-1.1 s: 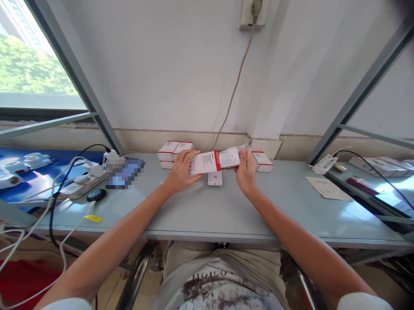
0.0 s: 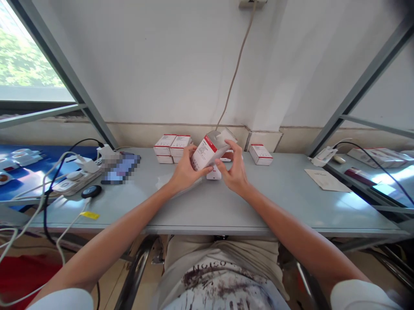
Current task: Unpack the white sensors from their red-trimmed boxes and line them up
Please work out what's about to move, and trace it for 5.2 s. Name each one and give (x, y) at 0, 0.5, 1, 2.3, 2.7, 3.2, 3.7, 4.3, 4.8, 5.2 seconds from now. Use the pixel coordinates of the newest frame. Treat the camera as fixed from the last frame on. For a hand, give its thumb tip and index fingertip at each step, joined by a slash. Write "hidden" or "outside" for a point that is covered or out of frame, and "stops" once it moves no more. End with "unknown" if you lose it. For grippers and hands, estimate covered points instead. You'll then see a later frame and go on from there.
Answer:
red-trimmed white box: (207, 152) (206, 168) (206, 177) (206, 175) (202, 159) (277, 140) (279, 157) (277, 157) stops
left hand: (212, 169)/(199, 149) (210, 167)/(204, 144) (210, 166)/(205, 153) (207, 162)/(204, 154) (198, 152)/(188, 150) (194, 164)/(189, 167) (193, 171)/(186, 174) (193, 173)/(189, 174) (193, 172)/(190, 172) (195, 164)/(194, 168)
right hand: (216, 161)/(224, 141) (217, 159)/(222, 138) (220, 156)/(217, 160) (213, 164)/(211, 154) (204, 176)/(200, 152) (273, 145)/(278, 137) (261, 149)/(265, 150) (256, 149)/(259, 145) (214, 170)/(206, 167) (214, 174)/(214, 165)

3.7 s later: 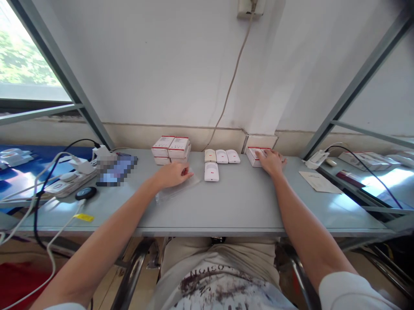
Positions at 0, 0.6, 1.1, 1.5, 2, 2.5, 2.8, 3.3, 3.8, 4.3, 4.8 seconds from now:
white sensor: (212, 172) (212, 172) (212, 172) (216, 177) (219, 176) (223, 168) (218, 165) (210, 163) (195, 177) (204, 167) (205, 162)
clear plastic sleeve: (184, 185) (184, 185) (184, 185) (187, 181) (193, 178) (191, 179) (195, 179) (199, 170) (194, 179) (205, 163) (208, 158)
left hand: (192, 173)/(184, 176) (191, 174)/(187, 176) (191, 173)/(188, 174) (194, 166)/(193, 169) (198, 168)/(197, 170) (201, 169)/(200, 172) (204, 168)/(203, 169) (209, 169)/(208, 155) (199, 152)/(210, 167) (203, 159)/(213, 171) (208, 171)/(206, 154)
right hand: (258, 152)/(262, 153) (253, 152)/(256, 148) (212, 172)/(204, 169) (212, 176)/(212, 167) (214, 179)/(217, 166) (222, 157)/(224, 159) (216, 158)/(220, 155) (217, 153)/(216, 155) (205, 166)/(207, 166) (222, 149)/(220, 157) (212, 157)/(212, 163)

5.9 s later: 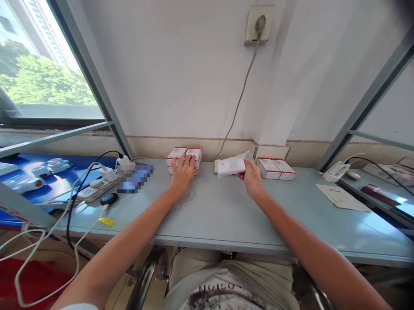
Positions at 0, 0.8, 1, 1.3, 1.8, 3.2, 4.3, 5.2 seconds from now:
white sensor: (230, 166) (229, 170) (243, 159) (243, 159) (233, 166) (235, 165) hidden hidden
red-trimmed white box: (192, 156) (209, 160) (204, 157) (205, 163) (206, 167) (210, 170) (212, 170) (209, 165)
clear plastic sleeve: (233, 164) (231, 167) (246, 159) (246, 159) (235, 165) (238, 162) (229, 166) hidden
left hand: (197, 166)/(199, 157) (211, 176)/(201, 154) (205, 170)/(196, 150) (196, 171)/(200, 154) (194, 171)/(202, 156) (212, 179)/(210, 158) (215, 180)/(210, 161) (216, 176)/(203, 161)
right hand: (244, 156)/(241, 165) (240, 156)/(237, 166) (258, 153)/(252, 162) (261, 152)/(255, 161) (248, 155)/(243, 164) (249, 154)/(245, 165) (234, 164)/(229, 163) (222, 173)/(228, 167)

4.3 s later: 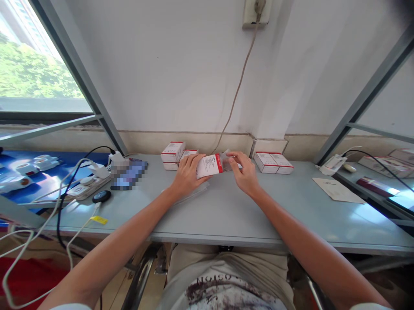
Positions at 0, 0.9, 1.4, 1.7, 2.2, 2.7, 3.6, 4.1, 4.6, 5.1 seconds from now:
red-trimmed white box: (208, 165) (206, 160) (210, 172) (212, 180) (214, 183) (214, 182) (212, 183) (214, 160) (214, 156) (260, 140)
left hand: (211, 175)/(206, 155) (213, 172)/(199, 155) (217, 181)/(206, 152) (218, 180)/(210, 160) (220, 183)/(213, 159) (219, 183)/(216, 160) (217, 178)/(211, 162) (213, 150)/(203, 144) (211, 153)/(200, 149) (211, 169)/(208, 171)
right hand: (231, 158)/(226, 157) (219, 168)/(225, 162) (224, 166)/(221, 156) (224, 164)/(220, 163) (228, 158)/(233, 157) (225, 160)/(224, 165) (220, 167)/(214, 165) (208, 183)/(221, 148) (215, 173)/(214, 146) (256, 149)/(264, 134)

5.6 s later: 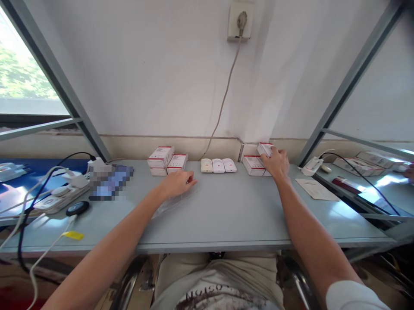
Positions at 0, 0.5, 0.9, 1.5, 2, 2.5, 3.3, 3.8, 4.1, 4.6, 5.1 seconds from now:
red-trimmed white box: (267, 152) (266, 157) (266, 157) (269, 160) stops
white sensor: (230, 165) (230, 165) (230, 165) (230, 165) (231, 170) (231, 171) (223, 168) (212, 171) (207, 173) (205, 168) (198, 171)
clear plastic sleeve: (175, 199) (175, 199) (175, 199) (175, 199) (175, 199) (194, 190) (196, 188) (189, 189) (189, 185) (198, 177) (192, 189)
left hand: (195, 181)/(188, 184) (193, 187)/(185, 188) (189, 186)/(186, 188) (191, 186)/(187, 187) (192, 185)/(187, 186) (200, 178)/(200, 182) (205, 178)/(204, 180) (202, 171)/(202, 173) (204, 172)/(206, 170) (209, 173)/(205, 162) (196, 158)/(205, 159)
right hand: (264, 154)/(271, 149) (262, 158)/(269, 154) (256, 155)/(266, 146) (228, 164)/(228, 156) (231, 166)/(233, 162) (229, 167)/(234, 161) (219, 162)/(228, 161) (216, 161)/(217, 165) (212, 162)/(215, 168) (213, 160)/(214, 162) (202, 176)/(204, 175)

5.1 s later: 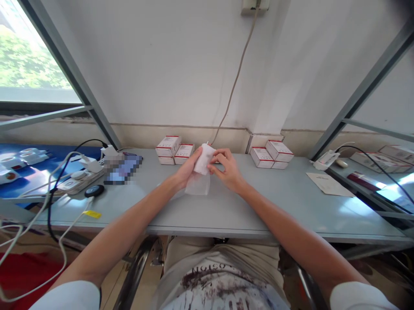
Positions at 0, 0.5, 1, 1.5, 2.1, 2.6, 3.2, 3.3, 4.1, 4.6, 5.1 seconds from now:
white sensor: (204, 160) (203, 175) (210, 167) (210, 171) (213, 170) (205, 161) (211, 158) (212, 159) (205, 159) (211, 177) (215, 175)
clear plastic sleeve: (200, 175) (200, 180) (210, 168) (212, 170) (214, 167) (203, 157) (207, 154) (208, 154) (205, 157) (211, 173) (215, 171)
left hand: (203, 147)/(212, 148) (208, 150)/(215, 166) (210, 153)/(221, 162) (211, 156)/(223, 167) (220, 169)/(220, 167) (212, 157)/(208, 155) (210, 154)/(210, 152) (210, 154)/(208, 151) (207, 150)/(208, 154) (219, 161)/(214, 169) (222, 167)/(220, 160)
right hand: (209, 165)/(211, 164) (214, 160)/(216, 163) (227, 150)/(228, 154) (225, 151)/(226, 154) (224, 149)/(231, 146) (209, 165)/(215, 162) (213, 157)/(215, 161) (213, 157)/(215, 162) (209, 161)/(211, 160) (219, 154)/(219, 154) (223, 152)/(223, 158)

